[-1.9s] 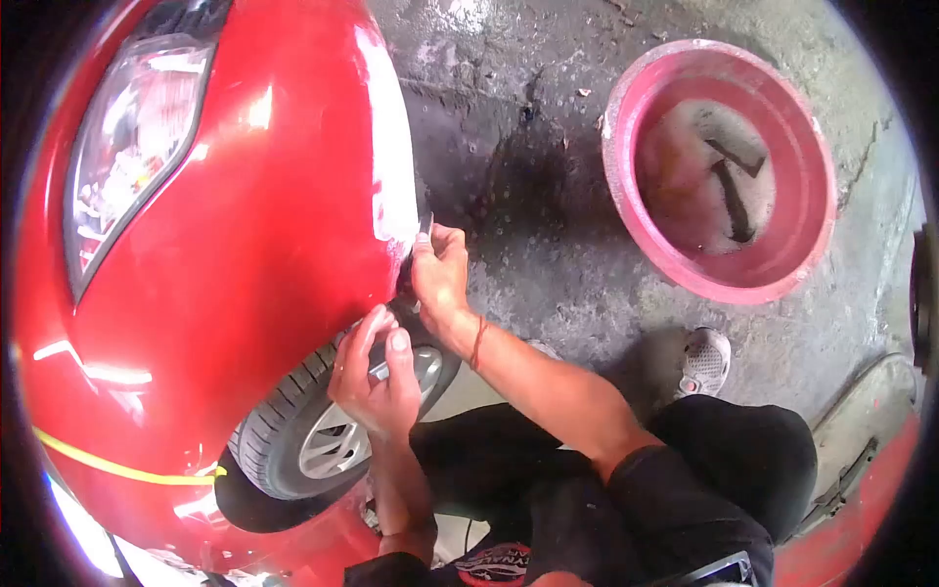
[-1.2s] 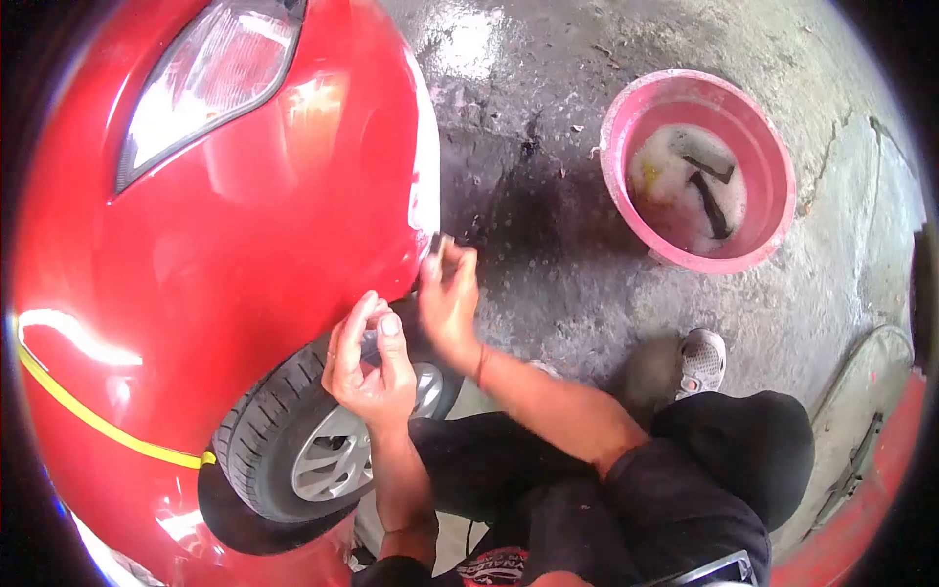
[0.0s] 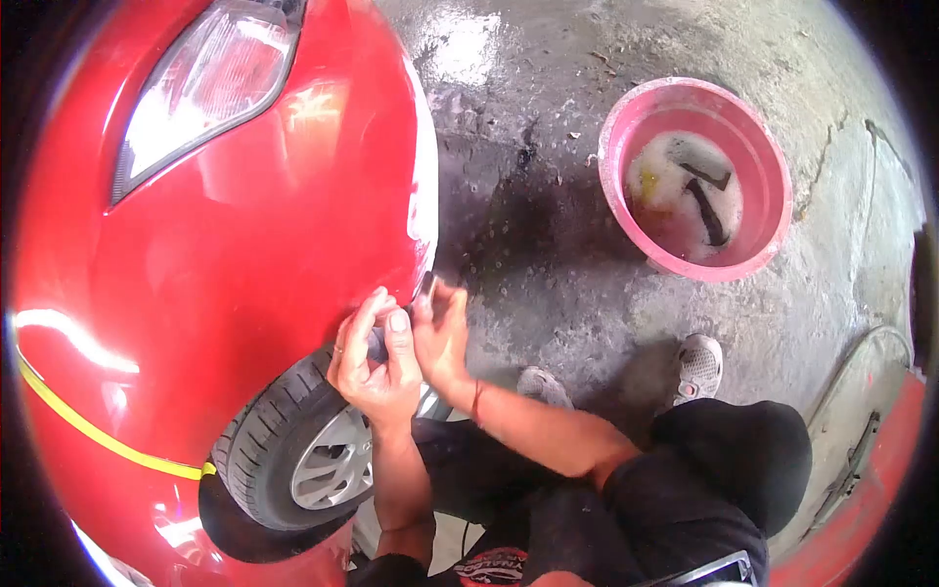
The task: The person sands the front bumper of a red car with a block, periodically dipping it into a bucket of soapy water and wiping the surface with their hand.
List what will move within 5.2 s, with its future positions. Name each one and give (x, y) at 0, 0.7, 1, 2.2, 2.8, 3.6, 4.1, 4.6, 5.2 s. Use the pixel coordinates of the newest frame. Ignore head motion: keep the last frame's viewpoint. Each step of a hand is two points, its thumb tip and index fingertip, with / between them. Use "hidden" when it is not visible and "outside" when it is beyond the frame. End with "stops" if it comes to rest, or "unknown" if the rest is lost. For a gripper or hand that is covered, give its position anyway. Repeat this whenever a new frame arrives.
small sanding block: (427, 286) (439, 262) (445, 254) hidden (530, 136) (433, 212) (418, 206) (446, 156) (410, 223)
left hand: (387, 312)/(377, 291) (400, 284)/(390, 260) (393, 285)/(380, 263) (372, 289)/(356, 265) (363, 315)/(347, 292) (364, 334)/(353, 316) (387, 313)/(372, 297) (375, 315)/(364, 297) (375, 300)/(364, 280)
right hand: (422, 297)/(434, 286) (435, 270)/(442, 266) (438, 259)/(451, 253) (643, 175)/(649, 163) (514, 138)/(524, 121) (442, 177)/(460, 186) (418, 220)/(430, 197) (440, 165)/(447, 146) (412, 247)/(414, 224)

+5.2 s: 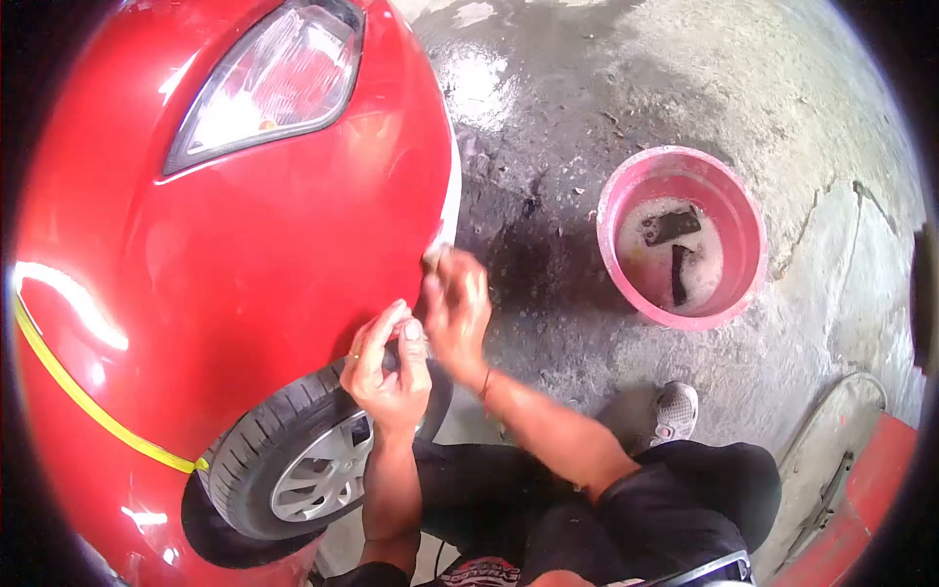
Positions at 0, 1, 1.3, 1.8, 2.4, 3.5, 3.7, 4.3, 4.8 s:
small sanding block: (436, 257) (458, 175) (460, 186) (450, 254) (450, 270) (465, 264) (458, 272) (457, 270) (448, 273)
left hand: (404, 322)/(397, 303) (440, 322)/(426, 306) (434, 317)/(423, 299) (401, 315)/(393, 297) (418, 317)/(409, 299) (410, 313)/(401, 296) (405, 319)/(392, 298) (418, 325)/(407, 304) (420, 315)/(413, 298)
right hand: (434, 279)/(439, 259) (455, 187)/(464, 173) (455, 199)/(461, 187) (452, 268)/(457, 251) (454, 280)/(458, 270) (469, 264)/(470, 256) (451, 278)/(457, 263) (455, 280)/(460, 267) (446, 286)/(454, 274)

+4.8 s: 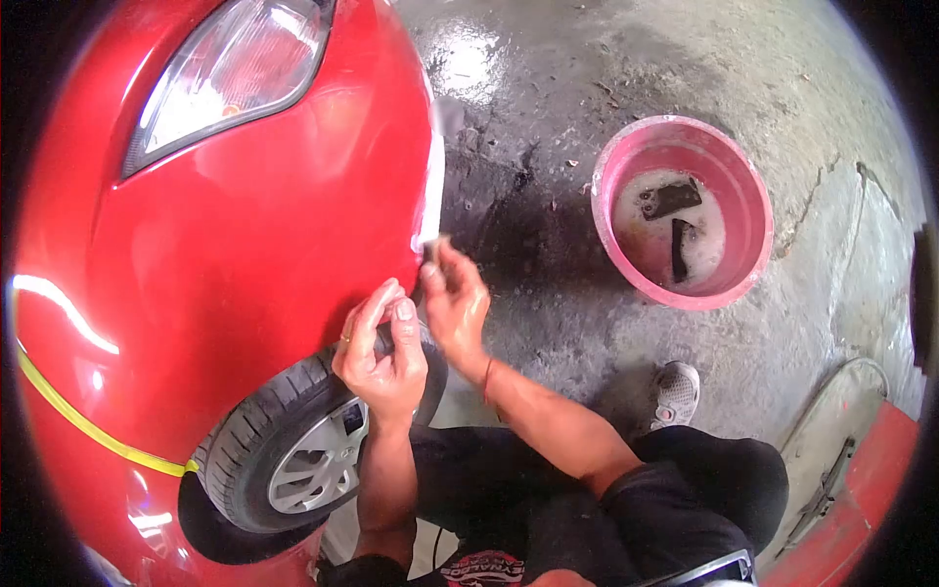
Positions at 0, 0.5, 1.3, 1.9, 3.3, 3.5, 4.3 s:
small sanding block: (433, 252) (423, 262) (438, 242) (422, 259) (431, 240) (446, 211) (445, 220)
left hand: (399, 302)/(390, 283) (396, 297)/(389, 277) (393, 312)/(385, 292) (380, 313)/(371, 291) (390, 306)/(382, 284) (397, 302)/(389, 280) (389, 344)/(378, 327)
right hand: (432, 267)/(440, 253) (425, 276)/(434, 256) (432, 265)/(441, 249) (423, 279)/(430, 257) (431, 256)/(440, 233) (441, 230)/(446, 212) (448, 232)/(453, 212)

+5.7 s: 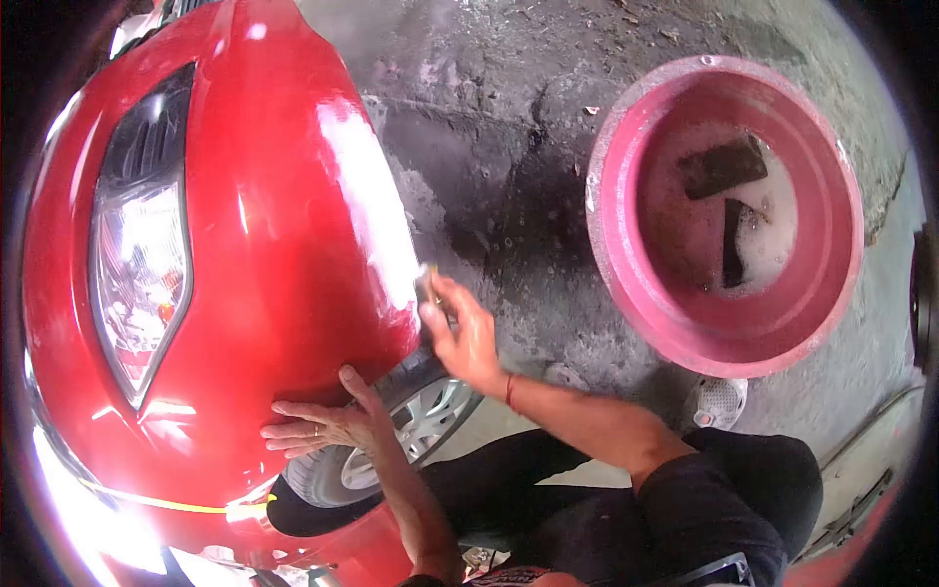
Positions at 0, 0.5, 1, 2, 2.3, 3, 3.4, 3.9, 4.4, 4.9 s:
small sanding block: (427, 288) (419, 289) (412, 268) (399, 202) (428, 325) (396, 267) (369, 230) (364, 171) (405, 223) (396, 172)
right hand: (428, 306)/(432, 279) (428, 309)/(424, 283) (424, 286)/(413, 264) (409, 229)/(413, 187) (444, 344)/(439, 315) (406, 290)/(399, 262) (382, 248)/(379, 216) (367, 187)/(373, 160) (405, 248)/(413, 220) (402, 186)/(404, 168)

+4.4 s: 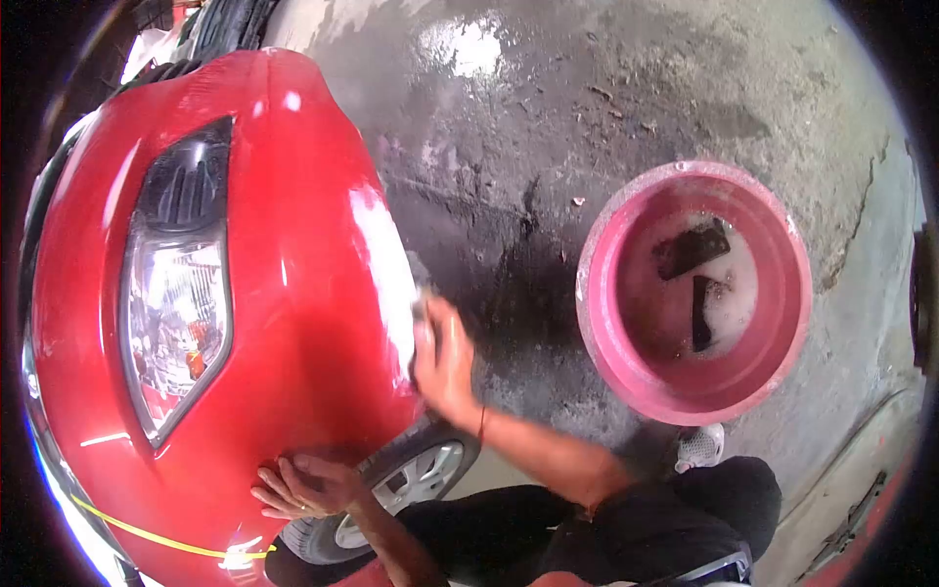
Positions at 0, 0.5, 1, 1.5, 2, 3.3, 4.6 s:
small sanding block: (421, 307) (413, 259) (405, 231) (400, 260) (400, 221) (385, 253) (402, 266)
right hand: (422, 328)/(427, 304) (419, 273)/(419, 256) (405, 240)/(408, 224) (404, 277)/(411, 251) (404, 232)/(405, 217) (390, 275)/(386, 248) (406, 280)/(408, 260)

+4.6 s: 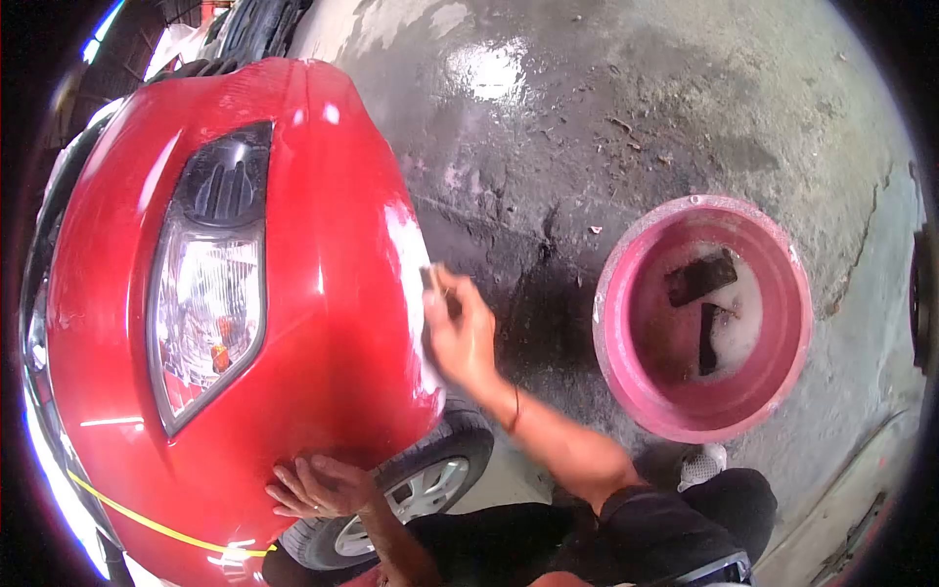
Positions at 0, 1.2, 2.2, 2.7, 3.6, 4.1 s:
small sanding block: (431, 282) (387, 214) (542, 271) (487, 281) (413, 295) (416, 255)
right hand: (435, 295)/(437, 277) (397, 230)/(394, 210) (563, 288)/(560, 260) (657, 306)/(663, 281) (424, 319)/(423, 291) (427, 274)/(422, 250)

